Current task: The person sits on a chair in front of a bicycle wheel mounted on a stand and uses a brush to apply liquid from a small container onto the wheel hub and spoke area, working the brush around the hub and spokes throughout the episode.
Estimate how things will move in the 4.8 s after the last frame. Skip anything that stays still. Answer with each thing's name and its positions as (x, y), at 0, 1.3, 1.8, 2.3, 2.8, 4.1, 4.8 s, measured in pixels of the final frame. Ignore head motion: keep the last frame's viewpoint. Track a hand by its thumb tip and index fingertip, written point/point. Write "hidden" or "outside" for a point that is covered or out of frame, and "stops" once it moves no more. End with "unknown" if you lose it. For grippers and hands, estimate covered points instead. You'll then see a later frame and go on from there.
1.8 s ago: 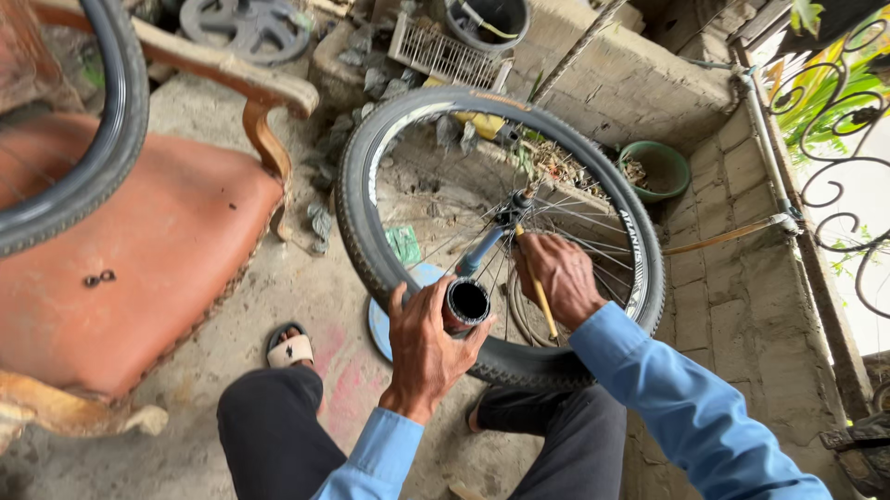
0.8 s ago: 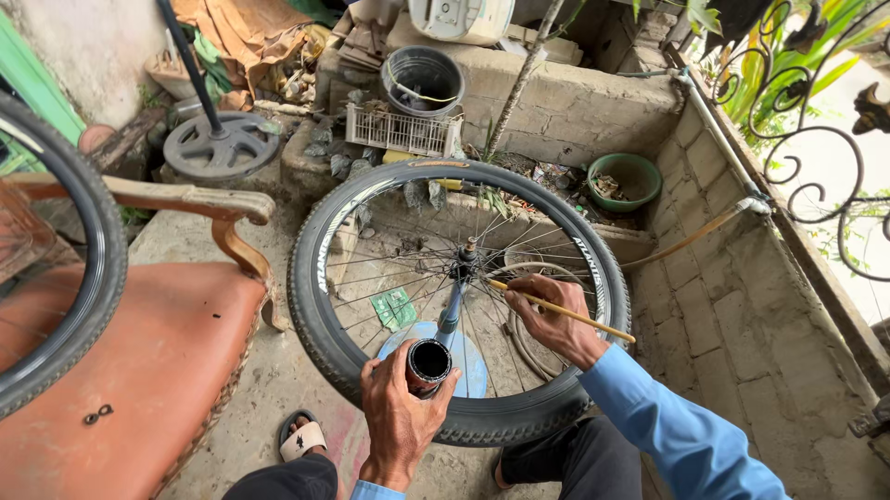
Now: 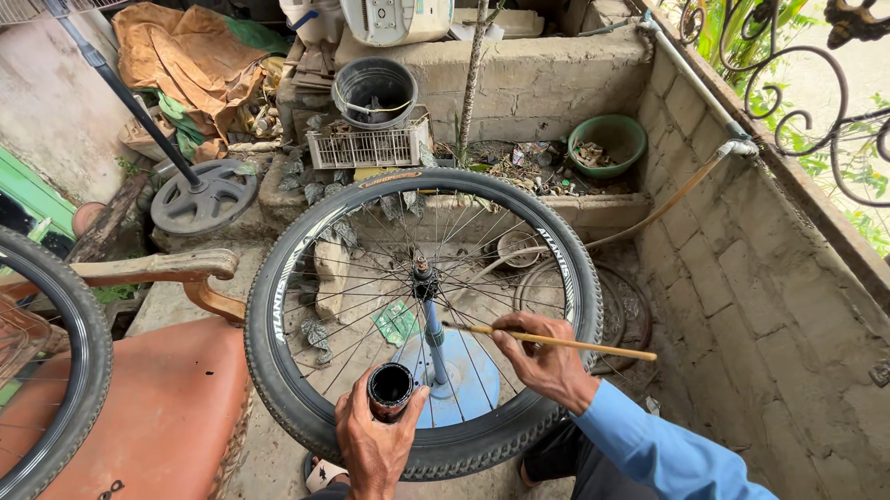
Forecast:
long wooden-handled paintbrush: (545, 340) (630, 380) (584, 367) (582, 367) (606, 368) (513, 294) (514, 299)
small open can of black liquid: (389, 389) (436, 388) (442, 389) (443, 389) (424, 386) (406, 393) (403, 392)
left hand: (424, 393)/(383, 371) (468, 400)/(426, 369) (475, 403)/(434, 367) (477, 403)/(434, 367) (461, 393)/(413, 364) (438, 398)/(391, 373) (438, 398)/(391, 372)
right hand: (499, 335)/(496, 329) (528, 373)/(519, 370) (498, 376)/(493, 370) (494, 378)/(491, 370) (526, 365)/(520, 364) (464, 295)/(461, 287) (464, 295)/(461, 287)

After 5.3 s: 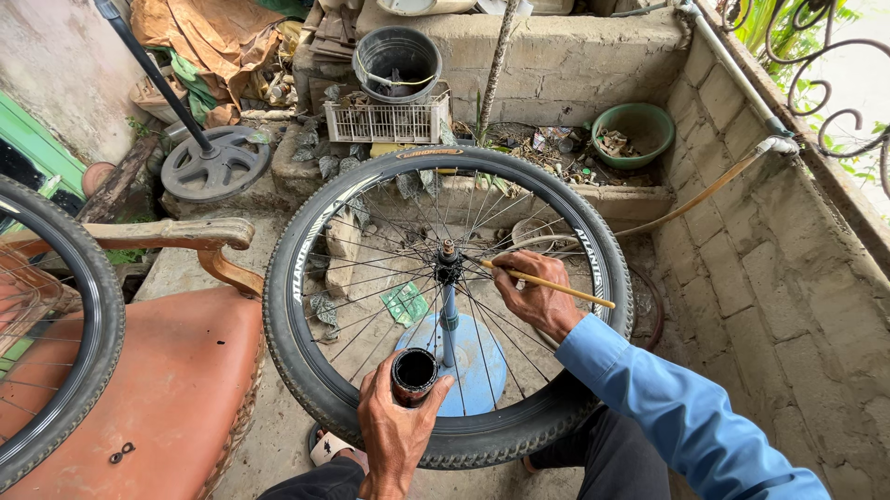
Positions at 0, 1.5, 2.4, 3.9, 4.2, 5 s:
long wooden-handled paintbrush: (538, 281) (532, 288) (527, 298) (531, 291) (516, 276) (542, 282)
small open can of black liquid: (413, 375) (402, 374) (391, 368) (398, 372) (405, 375) (397, 370)
left hand: (447, 382)/(401, 354) (437, 381)/(392, 353) (425, 375)/(382, 350) (433, 374)/(383, 350) (440, 382)/(393, 356) (430, 375)/(383, 350)
right hand: (497, 272)/(494, 263) (488, 273)/(486, 264) (483, 287)/(478, 282) (486, 281)/(484, 270) (477, 274)/(481, 268) (498, 282)/(492, 278)

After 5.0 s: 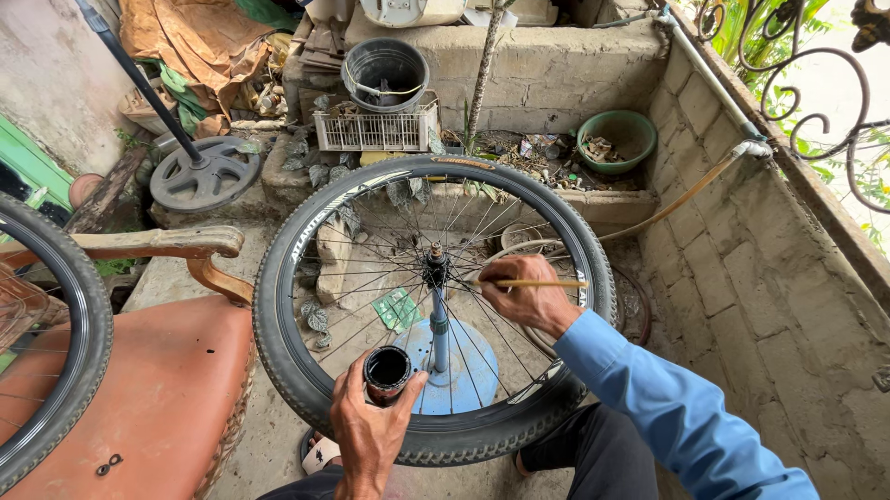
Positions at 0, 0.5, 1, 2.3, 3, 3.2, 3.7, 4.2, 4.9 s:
long wooden-handled paintbrush: (528, 283) (532, 286) (506, 285) (514, 294) (508, 298) (516, 297) (512, 299) (517, 308) (521, 307)
small open can of black liquid: (387, 374) (400, 377) (374, 376) (378, 376) (395, 376) (393, 377) (386, 373) (404, 377) (408, 378)
left hand: (420, 378)/(373, 354) (435, 384)/(391, 357) (410, 381)/(363, 357) (413, 382)/(368, 358) (430, 382)/(383, 355) (427, 383)/(382, 357) (421, 379)/(373, 354) (440, 384)/(393, 356) (441, 387)/(394, 357)
right hand: (485, 284)/(480, 281) (492, 292)/(486, 284) (468, 276)/(467, 268) (469, 283)/(466, 274) (467, 281)/(465, 272) (472, 279)/(471, 270) (472, 286)/(469, 275) (475, 305)/(472, 299) (476, 299)/(473, 288)

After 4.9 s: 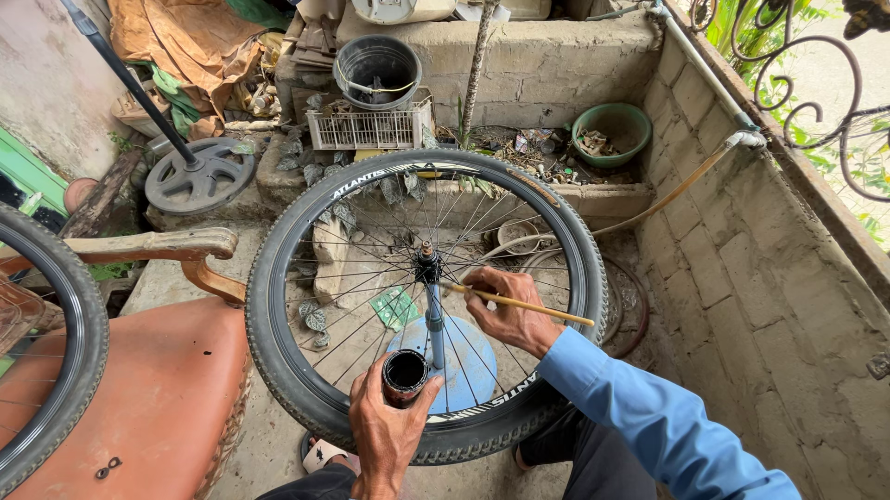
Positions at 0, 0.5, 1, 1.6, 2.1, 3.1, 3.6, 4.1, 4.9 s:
long wooden-handled paintbrush: (516, 303) (510, 290) (512, 281) (569, 294) (532, 317) (559, 277) (511, 287) stops
small open can of black liquid: (405, 375) (388, 372) (403, 373) (417, 372) (425, 373) (395, 370) (419, 373) (415, 374) (405, 372)
left hand: (437, 383)/(390, 355) (423, 377)/(379, 352) (439, 379)/(391, 353) (452, 380)/(407, 355) (461, 383)/(419, 356) (429, 377)/(385, 352) (452, 381)/(408, 353) (450, 383)/(407, 355) (440, 381)/(395, 353)
right hand: (471, 296)/(468, 285) (465, 284)/(465, 279) (469, 269)/(469, 261) (487, 320)/(482, 326) (464, 347)/(464, 345) (500, 267)/(499, 257) (464, 279)/(463, 271) stops

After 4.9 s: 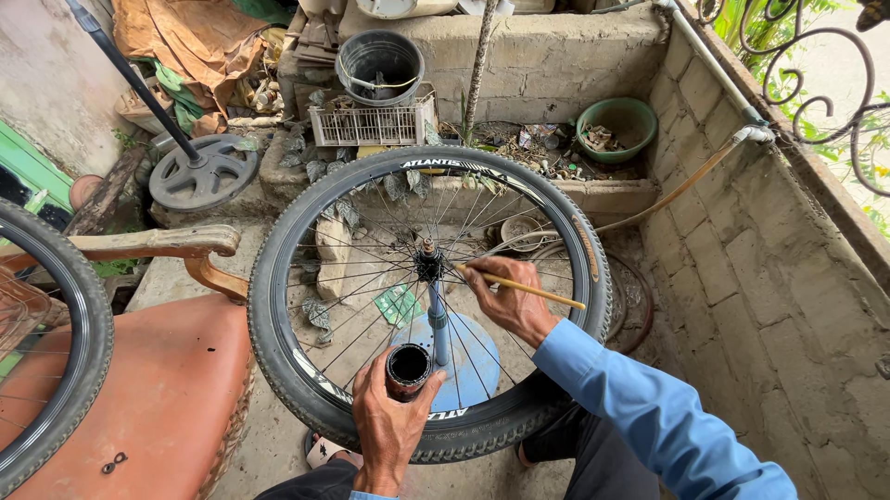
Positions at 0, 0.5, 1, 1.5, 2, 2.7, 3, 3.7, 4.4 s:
long wooden-handled paintbrush: (517, 286) (516, 283) (518, 301) (519, 286) (506, 294) (490, 301) (486, 310) (520, 298) (515, 283)
small open can of black liquid: (407, 369) (405, 369) (408, 368) (408, 369) (402, 367) (400, 368) (395, 368) (428, 373) (416, 375)
left hand: (442, 379)/(397, 351) (439, 378)/(395, 352) (442, 378)/(397, 349) (442, 379)/(395, 351) (436, 377)/(393, 349) (435, 376)/(391, 349) (430, 375)/(388, 351) (462, 381)/(416, 352) (450, 385)/(405, 357)
right hand: (467, 271)/(466, 265) (468, 276)/(463, 267) (469, 296)/(467, 290) (473, 294)/(470, 290) (459, 286)/(457, 275) (441, 290)/(439, 281) (442, 306)/(439, 297) (473, 285)/(472, 272) (468, 279)/(465, 272)

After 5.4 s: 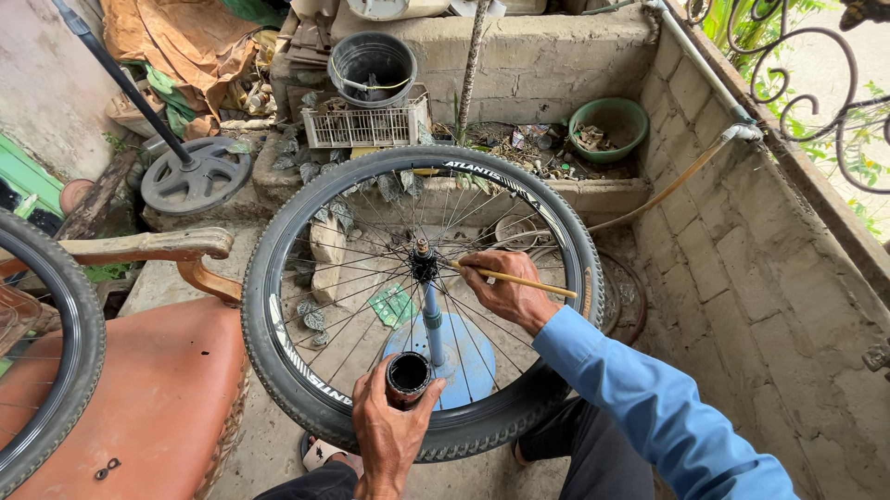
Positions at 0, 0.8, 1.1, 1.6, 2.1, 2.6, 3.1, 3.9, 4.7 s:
small open can of black liquid: (407, 378) (409, 375) (389, 373) (402, 375) (408, 378) (396, 377) (395, 375) (374, 369) (415, 379)
left hand: (441, 388)/(395, 360) (443, 385)/(396, 357) (424, 381)/(383, 355) (435, 384)/(390, 357) (442, 388)/(397, 360) (431, 388)/(389, 361) (430, 383)/(387, 358) (410, 375)/(362, 351) (449, 391)/(404, 361)
right hand: (465, 272)/(462, 261) (474, 290)/(466, 284) (464, 293)/(457, 285) (471, 285)/(462, 276) (483, 274)/(475, 274) (462, 270)/(458, 262) (467, 259)/(463, 252) (463, 258)/(462, 250) (459, 261)/(453, 256)

